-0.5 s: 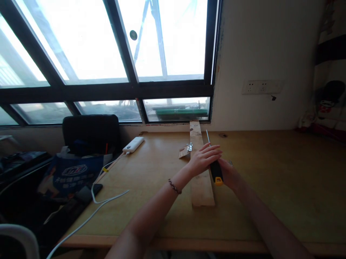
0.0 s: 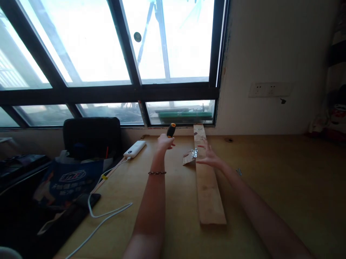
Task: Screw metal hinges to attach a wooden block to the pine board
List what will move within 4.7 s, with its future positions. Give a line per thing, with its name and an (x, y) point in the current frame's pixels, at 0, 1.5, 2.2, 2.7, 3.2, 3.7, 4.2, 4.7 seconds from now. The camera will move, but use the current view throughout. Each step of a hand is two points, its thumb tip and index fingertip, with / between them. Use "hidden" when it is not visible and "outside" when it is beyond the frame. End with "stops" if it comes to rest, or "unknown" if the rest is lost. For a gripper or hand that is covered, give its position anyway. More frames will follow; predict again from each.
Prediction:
black and yellow screwdriver: (170, 135) (176, 152) (168, 128) (178, 130) (180, 133) (181, 133) (183, 133) (187, 134)
left hand: (176, 139)/(173, 140) (183, 153)/(180, 150) (171, 119)/(170, 125) (180, 123)/(182, 130) (184, 127)/(183, 132) (186, 128)/(185, 133) (189, 133)/(187, 132) (192, 136)/(188, 132)
right hand: (197, 163)/(201, 141) (193, 161)/(194, 141) (192, 161)/(193, 149) stops

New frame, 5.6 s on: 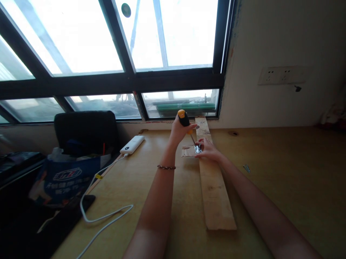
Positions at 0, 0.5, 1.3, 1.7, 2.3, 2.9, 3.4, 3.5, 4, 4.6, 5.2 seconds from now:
black and yellow screwdriver: (188, 127) (188, 126) (190, 127) (190, 126) (189, 126) (184, 127) (188, 126) (188, 126) (190, 131) (181, 121) (183, 122)
left hand: (195, 126)/(187, 116) (193, 126)/(186, 120) (198, 127)/(189, 118) (197, 127)/(189, 119) (196, 124)/(185, 118) (193, 125)/(182, 124) (195, 127)/(187, 122) (194, 127)/(189, 121) (193, 136)/(195, 129) (187, 123)/(183, 115) (189, 124)/(185, 116)

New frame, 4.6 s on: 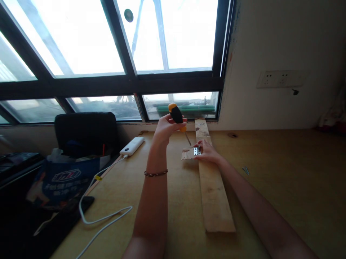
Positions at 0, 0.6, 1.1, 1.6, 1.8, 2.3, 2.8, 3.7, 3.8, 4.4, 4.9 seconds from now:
black and yellow screwdriver: (181, 123) (182, 125) (187, 125) (189, 126) (191, 127) (192, 127) stops
left hand: (186, 125)/(183, 117) (188, 126)/(184, 119) (194, 125)/(189, 119) (196, 126)/(191, 121) (197, 128)/(194, 122) (197, 129)/(194, 123) (199, 126)/(190, 118) (200, 126)/(191, 117) (199, 127)/(192, 116) (197, 129)/(191, 118) (202, 128)/(194, 120)
right hand: (194, 158)/(195, 146) (196, 158)/(197, 143) (200, 155)/(201, 141) stops

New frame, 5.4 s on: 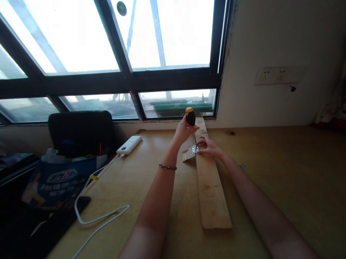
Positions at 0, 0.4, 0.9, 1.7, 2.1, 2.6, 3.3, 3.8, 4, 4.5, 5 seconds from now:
black and yellow screwdriver: (192, 125) (193, 125) (197, 125) (195, 125) (194, 127) (196, 126) (190, 114) (179, 161) (172, 166) stops
left hand: (199, 128)/(194, 119) (198, 130)/(192, 122) (202, 130)/(199, 123) (200, 131)/(197, 122) (203, 131)/(192, 120) (200, 131)/(196, 119) (196, 119)/(191, 109) (177, 161)/(184, 158) (171, 169)/(179, 166) (169, 171)/(178, 168) (166, 169)/(174, 163)
right hand: (197, 153)/(199, 139) (197, 153)/(198, 138) (196, 153)/(198, 139) (197, 153)/(198, 139) (197, 153)/(198, 139) (197, 153)/(198, 138) (197, 153)/(198, 138) (204, 154)/(203, 144) (228, 161)/(226, 157) (242, 166)/(239, 164) (243, 166)/(240, 165)

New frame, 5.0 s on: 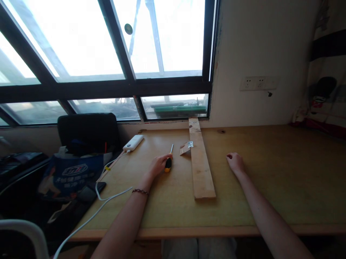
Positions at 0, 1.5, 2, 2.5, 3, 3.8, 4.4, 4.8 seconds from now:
small metal screw: hidden (230, 154) (223, 148) (189, 141) (189, 142) (188, 143) (187, 142) hidden
left hand: (166, 160)/(173, 156) (185, 155)/(181, 144) (182, 153)/(179, 144) stops
right hand: (229, 157)/(226, 157) (229, 151)/(230, 152) (222, 148)/(223, 149) (188, 143)/(190, 140) (188, 142)/(191, 140) (188, 145)/(188, 144) (188, 145)/(188, 141) (224, 156)/(228, 155)

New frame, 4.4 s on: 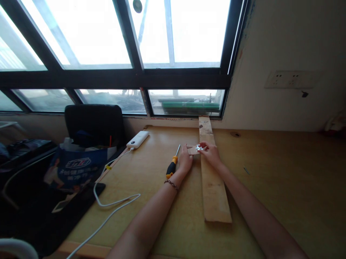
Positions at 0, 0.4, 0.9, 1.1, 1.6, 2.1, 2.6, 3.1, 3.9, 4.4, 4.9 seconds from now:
black and yellow screwdriver: (174, 162) (174, 162) (174, 162) (174, 162) (174, 162) (174, 162) (174, 162) (174, 162) (176, 160) (170, 124) (179, 133)
small metal screw: (247, 170) (244, 168) (234, 157) (212, 149) (203, 149) (203, 149) hidden hidden hidden hidden hidden
left hand: (191, 155)/(188, 144) (190, 155)/(188, 144) (190, 155)/(187, 144) (190, 155)/(188, 144) (190, 155)/(188, 144) (190, 155)/(188, 144) (191, 155)/(188, 144) (190, 155)/(188, 144) (174, 162)/(181, 161) (169, 119)/(170, 120) (180, 121)/(178, 128)
right hand: (199, 150)/(199, 145) (241, 166)/(245, 165) (235, 158)/(233, 158) (212, 148)/(212, 148) (204, 149)/(203, 149) (203, 150)/(203, 149) (196, 155)/(199, 137) (197, 155)/(198, 139) stops

